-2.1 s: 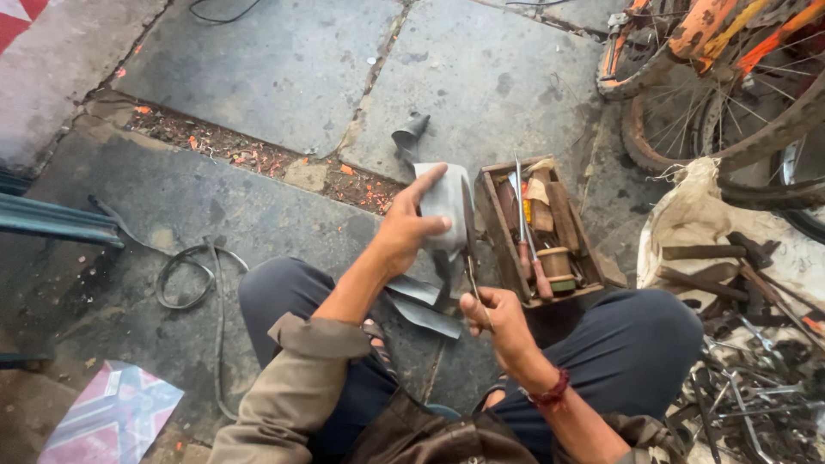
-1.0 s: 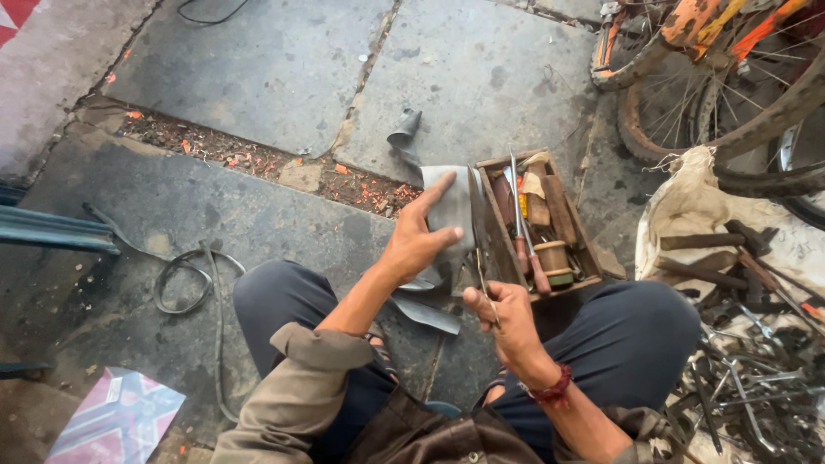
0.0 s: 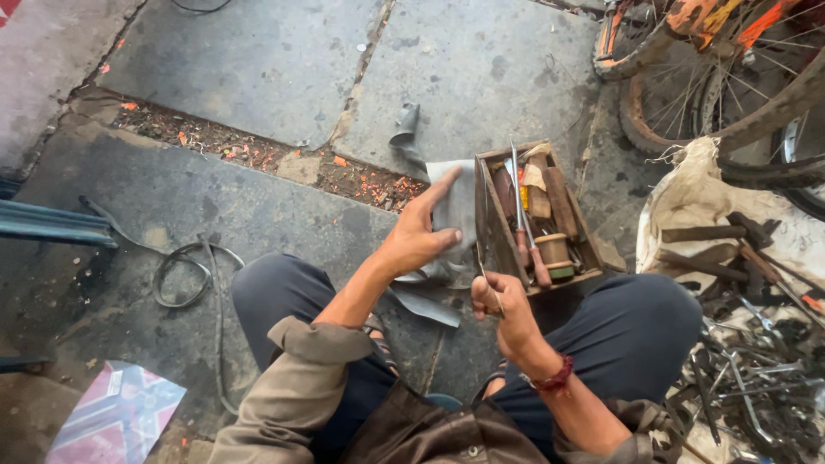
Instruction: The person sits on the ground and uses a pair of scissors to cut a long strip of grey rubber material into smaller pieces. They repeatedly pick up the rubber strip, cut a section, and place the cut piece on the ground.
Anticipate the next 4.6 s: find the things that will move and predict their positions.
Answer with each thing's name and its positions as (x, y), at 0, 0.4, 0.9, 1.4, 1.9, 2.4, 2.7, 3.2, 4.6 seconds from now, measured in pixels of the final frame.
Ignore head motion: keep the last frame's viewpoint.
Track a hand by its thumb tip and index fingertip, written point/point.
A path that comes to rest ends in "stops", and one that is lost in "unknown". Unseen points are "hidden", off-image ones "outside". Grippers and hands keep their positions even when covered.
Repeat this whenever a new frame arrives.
long grey rubber strip: (455, 210) (451, 211) (447, 206) (452, 210) (449, 209) (440, 197) (451, 210) stops
left hand: (454, 237)/(456, 168) (452, 237)/(452, 168) (449, 221)/(447, 165) (451, 232)/(454, 166) (448, 230)/(449, 166) (441, 213)/(440, 156) (447, 237)/(458, 169) stops
right hand: (480, 280)/(477, 301) (469, 287)/(476, 307) (469, 288)/(470, 307) (473, 281)/(475, 305) (463, 290)/(471, 307) (459, 292)/(466, 309) (466, 288)/(461, 302) (472, 284)/(469, 304) (475, 284)/(471, 304)

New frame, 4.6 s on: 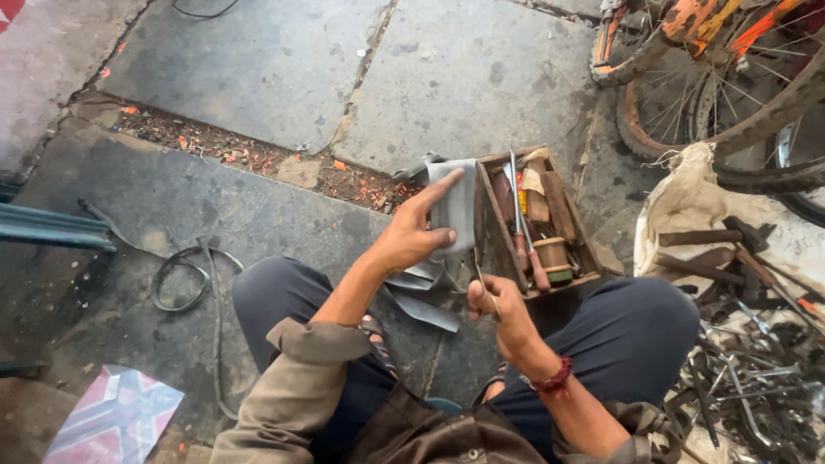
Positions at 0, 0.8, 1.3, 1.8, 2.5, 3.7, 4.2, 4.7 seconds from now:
long grey rubber strip: (454, 210) (440, 223) (461, 214) (452, 212) (442, 198) (444, 213) (460, 211) (453, 208)
left hand: (452, 240)/(459, 172) (447, 207)/(448, 178) (457, 242)/(464, 174) (453, 235)/(456, 167) (443, 213)/(435, 151) (443, 206)/(442, 164) (453, 236)/(460, 167) (451, 233)/(454, 165)
right hand: (475, 285)/(470, 305) (459, 293)/(467, 310) (475, 289)/(470, 309) (474, 286)/(477, 309) (461, 295)/(467, 311) (461, 294)/(465, 310) (473, 291)/(465, 303) (479, 285)/(474, 305)

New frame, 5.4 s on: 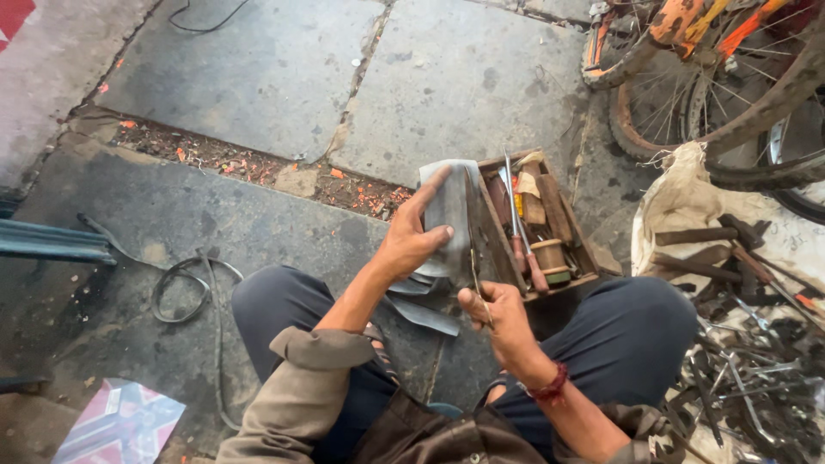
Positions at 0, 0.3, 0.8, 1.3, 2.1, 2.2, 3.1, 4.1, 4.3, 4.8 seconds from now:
metal scissors: (473, 253) (484, 247) (486, 240) (479, 248) (480, 247) (481, 247) (477, 249) (473, 252) stops
long grey rubber strip: (447, 213) (462, 220) (466, 218) (452, 225) (457, 213) (456, 213) (458, 216) (447, 221) (448, 203) (448, 207)
left hand: (446, 234)/(446, 168) (459, 250)/(463, 185) (462, 251)/(465, 187) (456, 215)/(460, 165) (458, 237)/(460, 170) (456, 235)/(458, 170) (456, 240)/(459, 172) (450, 207)/(452, 155) (447, 220)/(447, 152) (448, 227)/(450, 159)
right hand: (463, 293)/(473, 312) (478, 280)/(474, 299) (485, 275)/(485, 296) (469, 286)/(481, 307) (476, 284)/(481, 304) (472, 286)/(481, 305) (472, 286)/(469, 303) (467, 289)/(476, 309) (468, 290)/(474, 308) (465, 292)/(460, 303)

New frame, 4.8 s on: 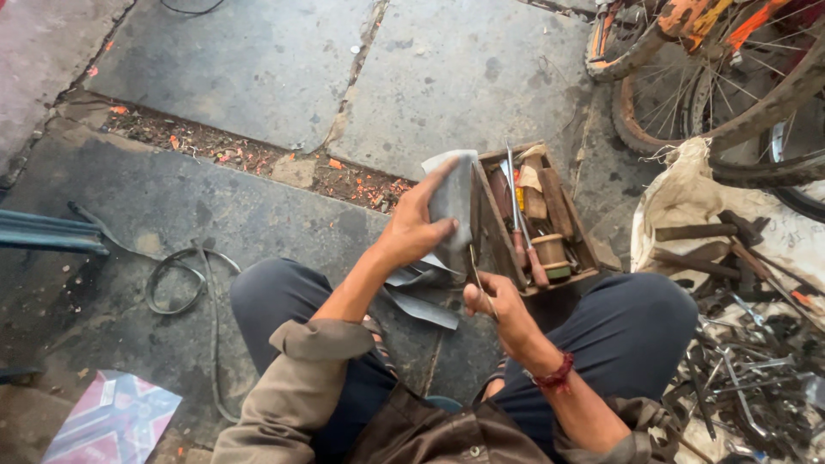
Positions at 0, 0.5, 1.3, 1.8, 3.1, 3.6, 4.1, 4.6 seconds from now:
left hand: (451, 223)/(455, 155) (457, 227)/(459, 159) (448, 200)/(444, 158) (459, 229)/(465, 162) (461, 236)/(467, 164) (463, 232)/(467, 164) (455, 201)/(449, 159) (466, 234)/(473, 169)
right hand: (468, 289)/(462, 300) (480, 281)/(480, 303) (465, 290)/(475, 310) (477, 284)/(473, 301) (478, 283)/(472, 300) (484, 279)/(484, 302) (471, 286)/(482, 306) (484, 285)/(476, 303)

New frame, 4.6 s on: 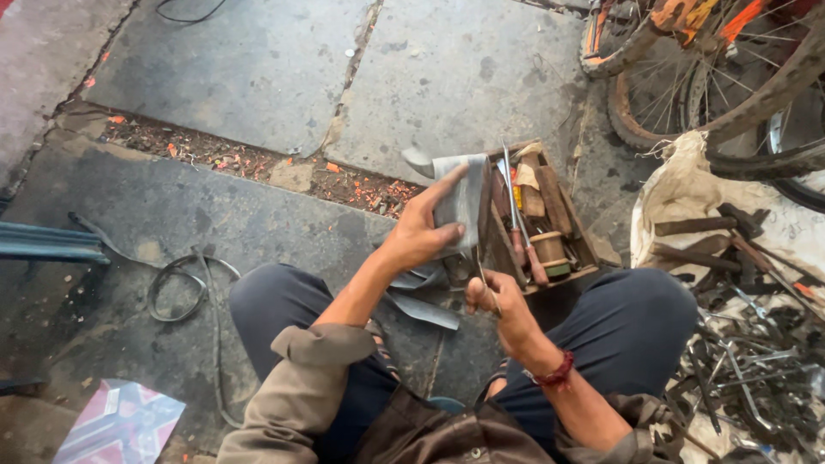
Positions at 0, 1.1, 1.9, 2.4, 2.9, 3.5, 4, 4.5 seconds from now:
long grey rubber strip: (459, 206) (441, 195) (453, 202) (446, 196) (452, 206) (443, 196) (436, 196) (441, 202)
left hand: (458, 233)/(463, 168) (445, 210)/(436, 145) (456, 226)/(452, 162) (453, 208)/(443, 148) (456, 226)/(453, 166) (448, 210)/(444, 154) (438, 212)/(441, 157) (450, 227)/(447, 162)
right hand: (477, 282)/(470, 300) (463, 288)/(468, 304) (471, 281)/(479, 302) (469, 285)/(475, 301) (472, 283)/(469, 299) (467, 288)/(468, 307) (468, 298)/(460, 304) (463, 300)/(461, 301)

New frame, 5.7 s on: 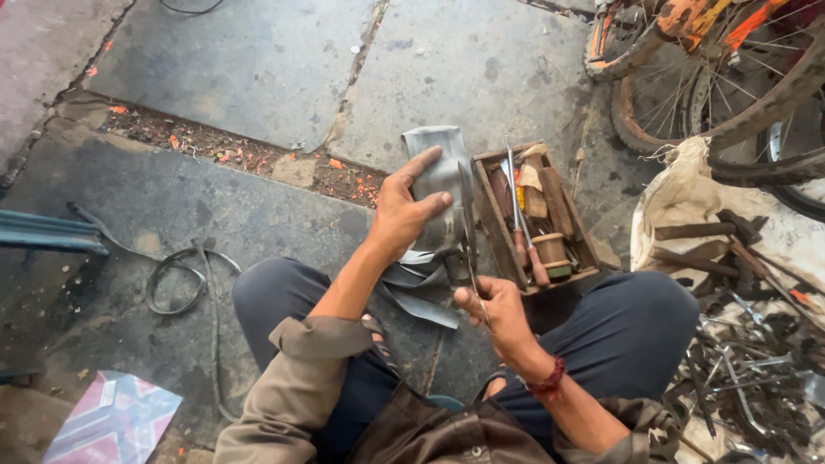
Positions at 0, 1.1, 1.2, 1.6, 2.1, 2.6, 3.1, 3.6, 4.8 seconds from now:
metal scissors: (467, 246) (471, 247) (470, 248) (486, 243) (483, 243) (495, 239) (486, 241) stops
long grey rubber strip: (440, 188) (445, 194) (448, 198) (462, 206) (460, 204) (473, 216) (463, 208) stops
left hand: (451, 202)/(442, 149) (450, 202)/(443, 158) (450, 209)/(447, 156) (466, 221)/(461, 166) (465, 221)/(458, 166) (476, 238)/(471, 182) (466, 215)/(466, 175) (469, 233)/(473, 187) (472, 228)/(468, 172)
right hand: (459, 293)/(464, 306) (462, 288)/(469, 304) (464, 289)/(467, 304) (482, 276)/(479, 300) (471, 282)/(481, 303) (491, 270)/(486, 298) (477, 278)/(485, 300) (486, 275)/(484, 295) (480, 278)/(485, 302)

